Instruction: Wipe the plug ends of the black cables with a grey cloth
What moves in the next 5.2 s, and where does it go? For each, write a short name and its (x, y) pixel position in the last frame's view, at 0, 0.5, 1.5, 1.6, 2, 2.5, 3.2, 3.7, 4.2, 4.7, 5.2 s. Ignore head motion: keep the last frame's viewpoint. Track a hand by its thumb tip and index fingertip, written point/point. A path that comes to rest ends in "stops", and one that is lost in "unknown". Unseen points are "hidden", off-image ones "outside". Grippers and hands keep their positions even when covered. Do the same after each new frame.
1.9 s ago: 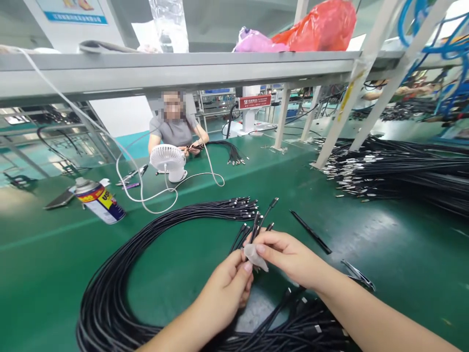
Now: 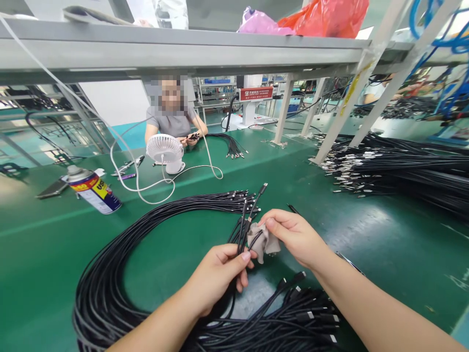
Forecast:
grey cloth: (262, 242) (261, 244) (270, 228) (271, 230) (275, 219) (267, 249) (267, 252) (270, 246) (270, 255) (269, 253) (269, 234)
small bunch of black cables: (243, 241) (240, 240) (242, 244) (244, 249) (244, 248) (249, 249) (244, 244) (243, 242) (237, 244) stops
left hand: (257, 250)/(256, 260) (257, 252)/(256, 257) (258, 258)/(257, 267) (260, 262)/(260, 270) (261, 257)/(258, 271) (260, 264)/(259, 267) (259, 255)/(251, 262) (258, 256)/(249, 263) (254, 252)/(249, 264) (255, 254)/(253, 260) (255, 253)/(252, 258)
right hand: (262, 220)/(261, 229) (258, 227)/(258, 232) (271, 218)/(270, 233) (275, 220)/(271, 234) (282, 211)/(278, 225) (256, 236)/(257, 234) (251, 244)/(263, 245) (260, 230)/(263, 238) (265, 241)/(264, 243) (262, 240)/(262, 241) (267, 219)/(264, 222)

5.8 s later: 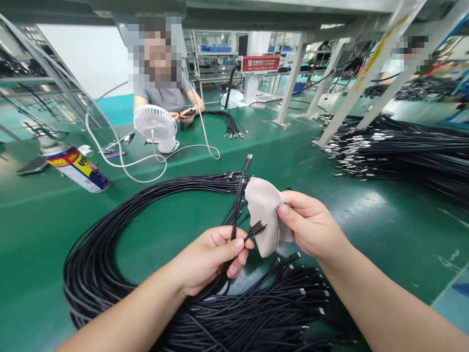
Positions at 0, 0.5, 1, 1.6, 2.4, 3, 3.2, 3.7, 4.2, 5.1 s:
grey cloth: (265, 213) (268, 242) (277, 212) (269, 214) (274, 220) (269, 220) (276, 220) (261, 244) (257, 238) (255, 237)
small bunch of black cables: (234, 228) (239, 234) (235, 231) (238, 237) (229, 234) (231, 234) (231, 234) (236, 238) stops
left hand: (252, 241)/(252, 249) (261, 248)/(254, 259) (254, 244)/(251, 261) (251, 251)/(251, 272) (252, 246)/(236, 252) (252, 249)/(238, 259) (253, 250)/(237, 260) (258, 248)/(247, 264) (259, 245)/(252, 268) (260, 244)/(251, 269)
right hand: (275, 207)/(261, 210) (260, 218)/(267, 231) (278, 198)/(273, 211) (270, 212)/(267, 223) (278, 214)/(273, 228) (272, 219)/(268, 231) (265, 225)/(272, 235) (242, 229)/(244, 234) (243, 230)/(245, 234) (239, 230)/(247, 237)

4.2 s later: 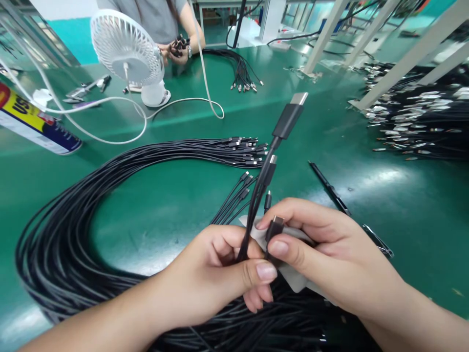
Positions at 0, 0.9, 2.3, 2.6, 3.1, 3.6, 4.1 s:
grey cloth: (289, 258) (288, 257) (297, 248) (287, 238) (269, 228) (271, 236) (270, 235)
small bunch of black cables: (245, 242) (246, 243) (227, 219) (227, 214) (235, 215) stops
slim black tool: (329, 189) (329, 189) (306, 171) (317, 153) hidden hidden hidden
left hand: (293, 271)/(269, 290) (296, 272)/(268, 293) (267, 234)/(262, 244) (262, 225)/(260, 236) (263, 232)/(267, 240) (266, 235)/(265, 250) (268, 238)/(267, 244)
right hand: (264, 241)/(264, 242) (258, 243)/(268, 250) (312, 176)/(311, 178) (314, 167)/(309, 163) (281, 225)/(257, 219) (271, 234)/(252, 223) (273, 231)/(256, 223)

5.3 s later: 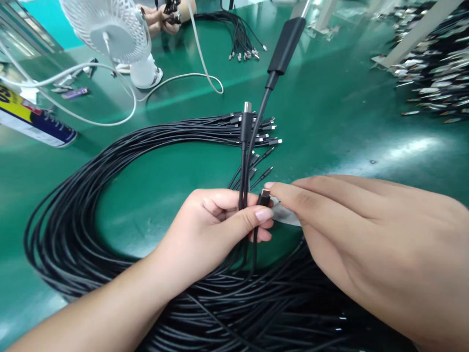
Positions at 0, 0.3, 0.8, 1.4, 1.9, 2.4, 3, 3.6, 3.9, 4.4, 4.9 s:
grey cloth: (284, 214) (284, 215) (285, 213) (291, 216) (309, 225) (297, 225) (302, 227) (313, 222) (326, 222) (330, 227) (325, 230)
small bunch of black cables: (243, 197) (244, 197) (243, 196) (243, 194) (252, 203) (252, 203) (250, 202) (245, 197) stops
slim black tool: hidden hidden hidden (315, 194) (341, 195) (327, 198) (320, 189) (338, 157) (324, 140) (342, 142) (397, 147)
left hand: (275, 212)/(279, 224) (278, 213)/(278, 222) (276, 211)/(278, 223) (281, 212)/(276, 223) (300, 232)/(279, 243) (291, 230)/(278, 241) (286, 228)/(277, 237) (276, 213)/(276, 231) (277, 212)/(275, 227) (288, 221)/(276, 227) (290, 220)/(275, 227)
right hand: (300, 204)/(274, 194) (299, 203)/(275, 194) (300, 204)/(273, 193) (294, 199)/(270, 194) (293, 197)/(293, 219) (287, 206)/(284, 224) (281, 193)/(288, 214) (298, 165)/(297, 164) (320, 145)/(316, 138) (329, 113)/(311, 137) (324, 155)/(282, 159)

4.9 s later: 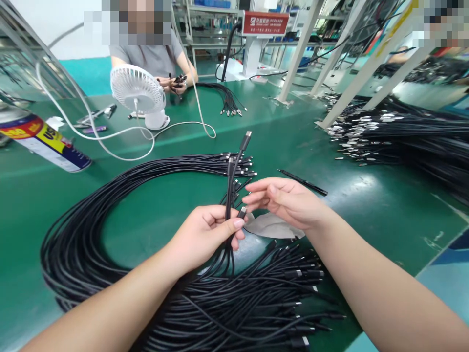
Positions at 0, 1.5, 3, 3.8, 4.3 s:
grey cloth: (273, 227) (269, 222) (247, 228) (250, 230) (252, 232)
left hand: (252, 221)/(247, 229) (250, 219)/(245, 225) (245, 232)/(246, 239) (247, 236)/(250, 244) (245, 234)/(249, 244)
right hand: (266, 184)/(248, 186) (254, 209)/(256, 217) (252, 217)/(255, 229) (254, 221)/(256, 232) (253, 223)/(257, 233)

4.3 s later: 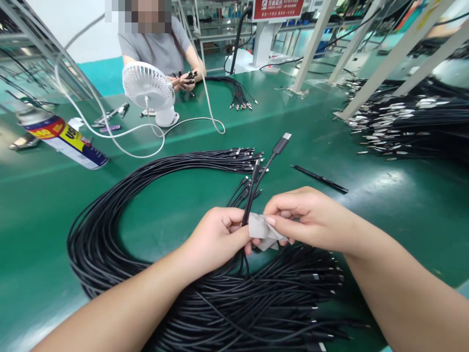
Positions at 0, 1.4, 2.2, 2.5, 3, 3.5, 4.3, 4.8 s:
grey cloth: (265, 232) (257, 214) (261, 207) (250, 211) (249, 212) (249, 213) (259, 221) (254, 215)
left hand: (258, 233)/(261, 244) (268, 231)/(261, 234) (273, 237)/(259, 231) (277, 240)/(260, 230) (272, 238)/(259, 231) (271, 239)/(259, 232) (273, 242)/(262, 231) (275, 246)/(263, 231)
right hand: (266, 223)/(271, 233) (261, 213)/(258, 218) (269, 196)/(269, 212) (262, 212)/(260, 219) (254, 220)/(257, 223) (254, 221)/(256, 224) (260, 214)/(267, 228) (254, 221)/(268, 228)

